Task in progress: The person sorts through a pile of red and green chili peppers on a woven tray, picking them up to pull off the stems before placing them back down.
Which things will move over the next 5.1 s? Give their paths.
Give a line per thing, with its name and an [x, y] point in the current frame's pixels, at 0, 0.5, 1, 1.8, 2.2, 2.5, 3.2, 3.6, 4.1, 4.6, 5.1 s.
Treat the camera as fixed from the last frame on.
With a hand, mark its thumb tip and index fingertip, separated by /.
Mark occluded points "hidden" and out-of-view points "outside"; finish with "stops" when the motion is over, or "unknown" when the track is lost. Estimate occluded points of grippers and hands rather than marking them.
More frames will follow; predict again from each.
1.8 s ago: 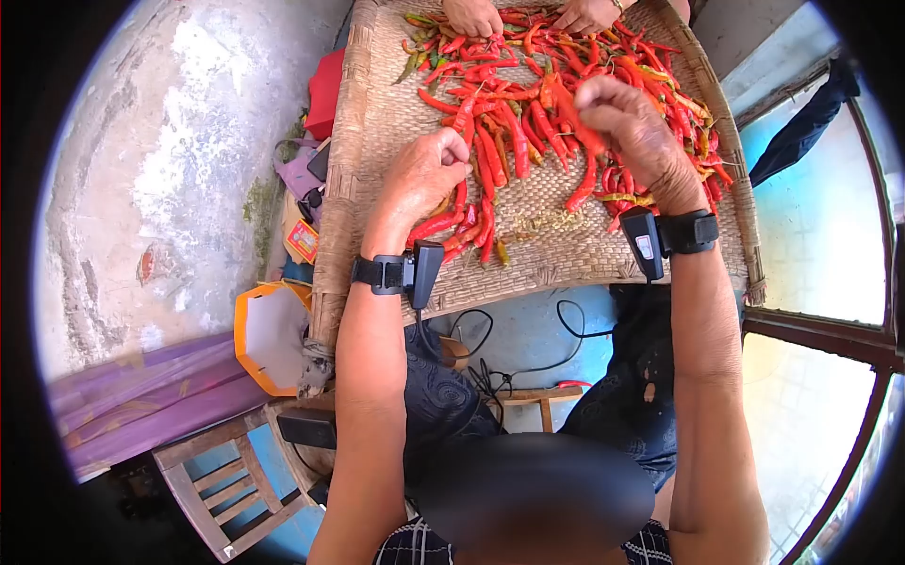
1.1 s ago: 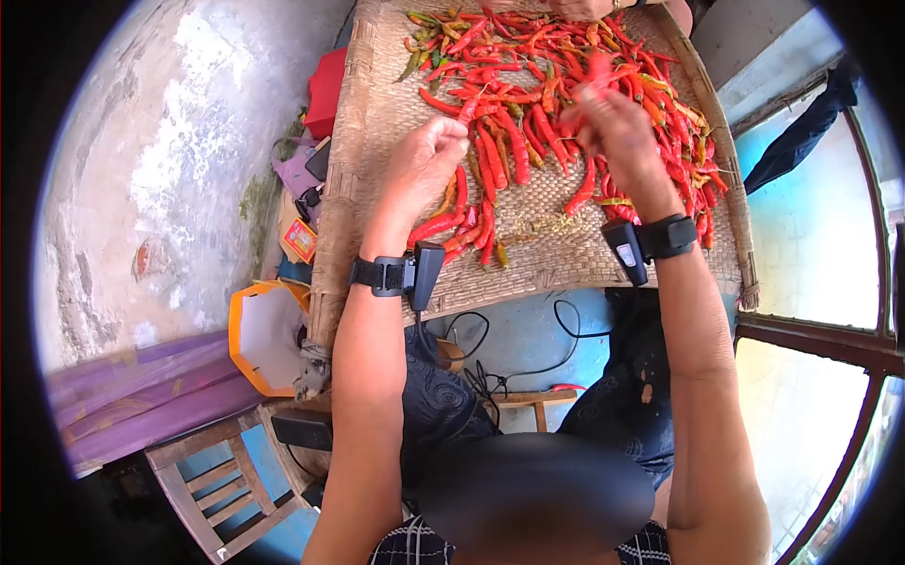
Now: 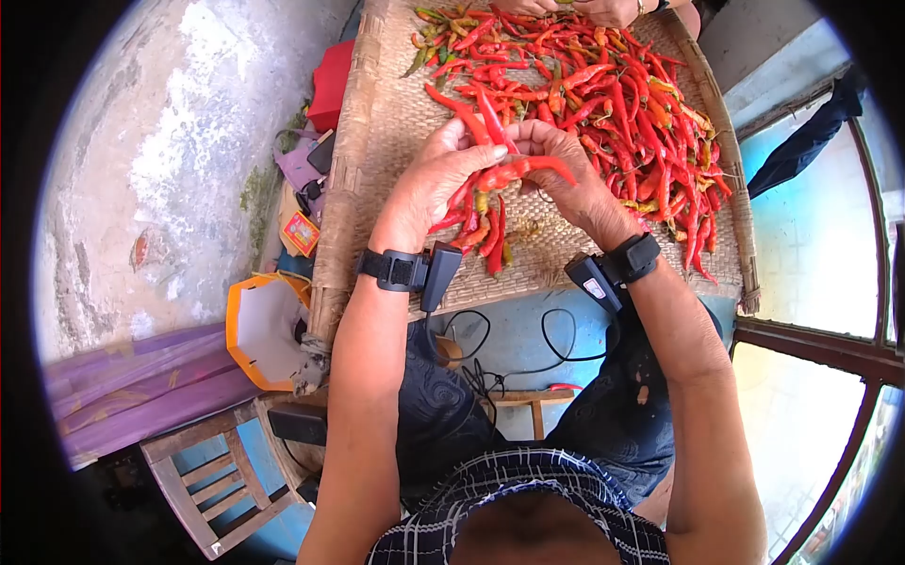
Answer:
curved red chili pepper: [526, 168] [607, 61] hidden hidden hidden hidden hidden hidden hidden hidden hidden
few red chili peppers: [479, 123] [458, 125] [475, 122] [486, 131] [483, 161] [474, 137] [493, 134] [492, 131] [460, 118] [483, 124] [462, 116]
green chili pepper: hidden hidden hidden [518, 155] [521, 148] [575, 105] [672, 77] hidden hidden hidden hidden
left hand: [502, 146]/[503, 122] [482, 135]/[481, 118] [496, 135]/[500, 125] [504, 164]/[494, 149] [486, 202]/[480, 172] [476, 165]/[465, 155] [496, 143]/[493, 136] [506, 153]/[504, 143] [486, 141]/[489, 125] [506, 141]/[512, 131] [473, 120]/[486, 117]
right hand: [506, 161]/[500, 136] [599, 87]/[587, 92] [488, 160]/[490, 153] [518, 176]/[533, 153] [532, 165]/[538, 162] [586, 125]/[584, 133] [679, 101]/[683, 107] [620, 124]/[638, 87] [624, 116]/[630, 100] [509, 160]/[507, 139] [592, 110]/[578, 117]

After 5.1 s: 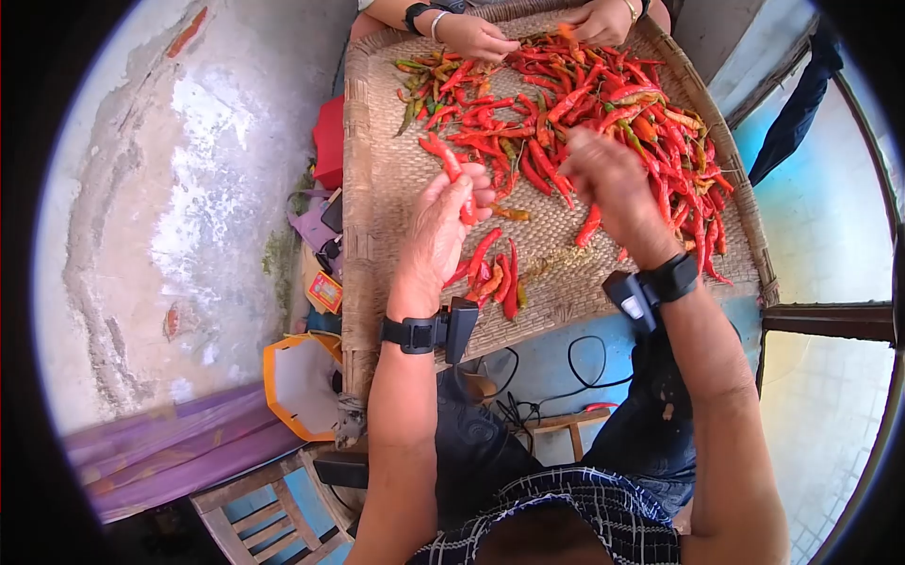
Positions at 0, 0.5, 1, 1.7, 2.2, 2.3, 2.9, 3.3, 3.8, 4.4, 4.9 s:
red chili pepper: hidden hidden hidden hidden [540, 178] [587, 124] hidden hidden hidden hidden hidden
yellow-orange chili pepper: [511, 215] [511, 215] [511, 215] [511, 215] [511, 215] [511, 215] [537, 155] hidden hidden hidden hidden
bunch of red chili peppers: [489, 275] [489, 275] [489, 275] [489, 275] [489, 275] [489, 275] [489, 275] [481, 290] [441, 272] [488, 188] [493, 177]
left hand: [464, 175]/[477, 168] [446, 184]/[446, 175] [465, 235]/[462, 239] [481, 249]/[482, 232] [496, 226]/[501, 202] [494, 223]/[499, 198] [480, 194]/[480, 180] [426, 173]/[430, 162] [426, 174]/[431, 163] [498, 196]/[515, 193] [509, 202]/[502, 178]
right hand: [574, 144]/[563, 151] [594, 120]/[577, 137] [534, 235]/[516, 225] [597, 144]/[604, 108] [565, 188]/[562, 176] [600, 150]/[601, 128] [576, 177]/[575, 156] [520, 279]/[478, 253] [468, 278]/[458, 257] [497, 221]/[491, 237] [506, 224]/[502, 250]

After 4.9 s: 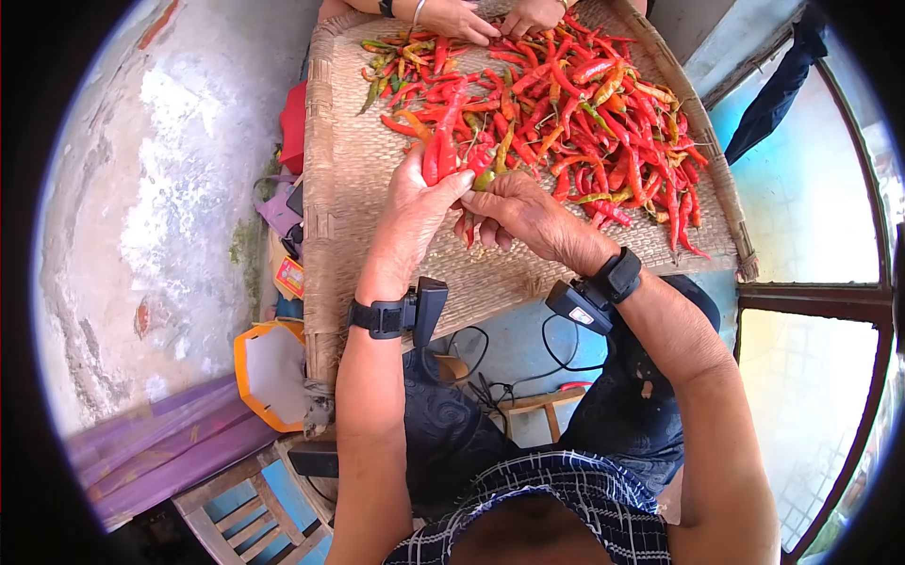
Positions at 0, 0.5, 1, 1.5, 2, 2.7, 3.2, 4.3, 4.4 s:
bunch of red chili peppers: [452, 147] [430, 146] [414, 155] [446, 153] [418, 155] [416, 154] [417, 149] hidden hidden
long red chili pepper: hidden hidden hidden hidden hidden hidden hidden [485, 143] [506, 128]
left hand: [468, 171]/[462, 148] [458, 163]/[443, 139] [444, 158]/[439, 148] [467, 173]/[464, 154] [439, 159]/[444, 151] [451, 161]/[450, 150] [446, 157]/[449, 151] [484, 178]/[489, 175] [476, 171]/[480, 166]
right hand: [466, 194]/[463, 221] [568, 92]/[545, 96] [535, 100]/[526, 115] [481, 160]/[485, 172] [506, 179]/[503, 161] [571, 90]/[586, 67] [536, 116]/[528, 128] [484, 155]/[485, 171] [523, 116]/[519, 135]

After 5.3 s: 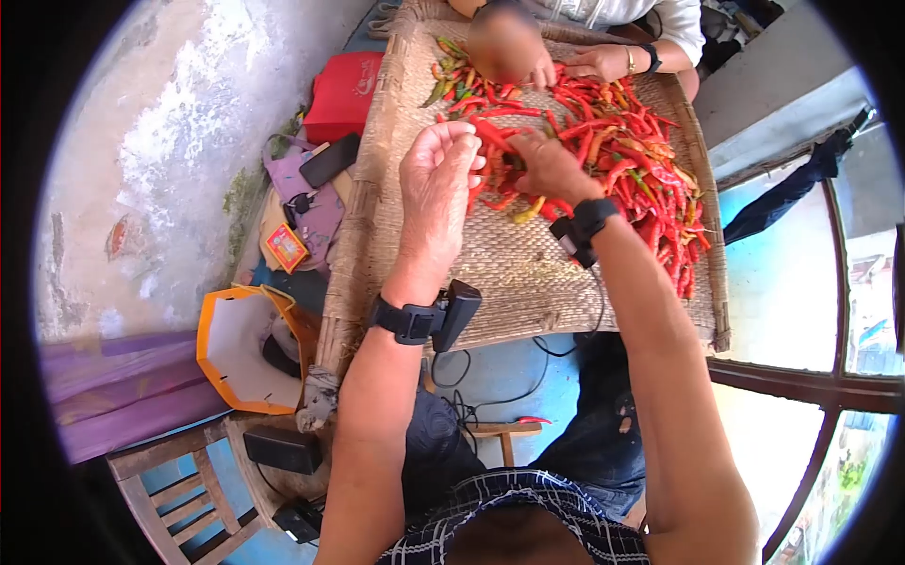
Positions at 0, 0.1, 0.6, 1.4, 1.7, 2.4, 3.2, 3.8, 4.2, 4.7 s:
handful of red and orange chili peppers: [502, 158] [498, 184] [508, 222] [581, 249] stops
red chili pepper: hidden hidden hidden hidden [522, 191] [592, 157] hidden hidden hidden hidden
plump red chili pepper: hidden hidden hidden hidden hidden hidden hidden hidden [501, 199] [513, 181]
left hand: [472, 136]/[473, 130] [476, 138]/[476, 134] [479, 145]/[481, 141] [542, 222]/[539, 215] [519, 197]/[515, 196] [529, 182]/[528, 173] [484, 220]/[482, 193] [506, 231]/[505, 223] [498, 163]/[501, 144] [486, 147]/[485, 128]
right hand: [520, 184]/[510, 140] [509, 193]/[497, 161] [545, 250]/[531, 234] [573, 187]/[565, 171] [554, 208]/[551, 192] [580, 184]/[581, 167] [551, 206]/[550, 200] [573, 201]/[564, 193] [602, 193]/[586, 164] [619, 190]/[604, 166]

